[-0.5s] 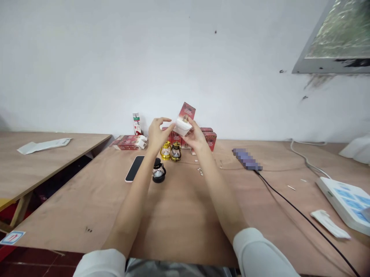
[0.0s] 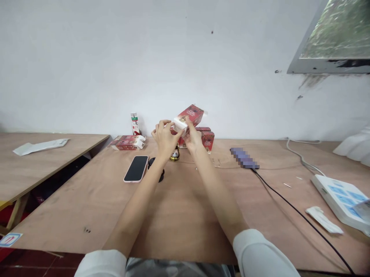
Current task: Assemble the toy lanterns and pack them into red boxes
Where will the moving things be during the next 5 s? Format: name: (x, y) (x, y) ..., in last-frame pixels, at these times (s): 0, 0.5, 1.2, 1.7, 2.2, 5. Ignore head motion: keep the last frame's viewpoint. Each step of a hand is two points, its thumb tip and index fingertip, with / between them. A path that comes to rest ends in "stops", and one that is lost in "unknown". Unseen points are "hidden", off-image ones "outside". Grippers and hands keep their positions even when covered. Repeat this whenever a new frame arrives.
red cardboard box with white flaps: (190, 119) (186, 125) (181, 115) (181, 109) (170, 112) (127, 143)
left hand: (181, 129)/(176, 126) (171, 128)/(174, 125) (174, 128)/(172, 117) (174, 121)/(173, 115) (169, 117)/(164, 114) (138, 152)/(133, 157)
right hand: (185, 118)/(186, 121) (189, 117)/(187, 121) (186, 115)/(183, 120) (177, 123)/(187, 115) (178, 123)/(178, 110) (155, 170)/(147, 162)

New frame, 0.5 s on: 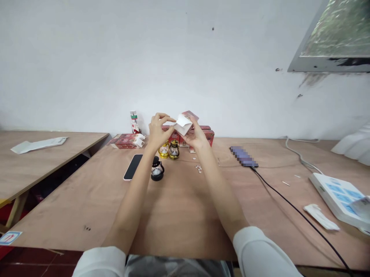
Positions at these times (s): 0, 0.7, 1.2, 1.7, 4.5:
red cardboard box with white flaps: (186, 123) (181, 114) (181, 107) (170, 110) (126, 142)
left hand: (171, 126)/(174, 123) (174, 127)/(172, 115) (174, 119)/(173, 113) (169, 116)/(164, 113) (137, 151)/(132, 156)
right hand: (189, 116)/(187, 119) (186, 114)/(183, 119) (177, 121)/(187, 114) (179, 122)/(178, 108) (155, 169)/(147, 160)

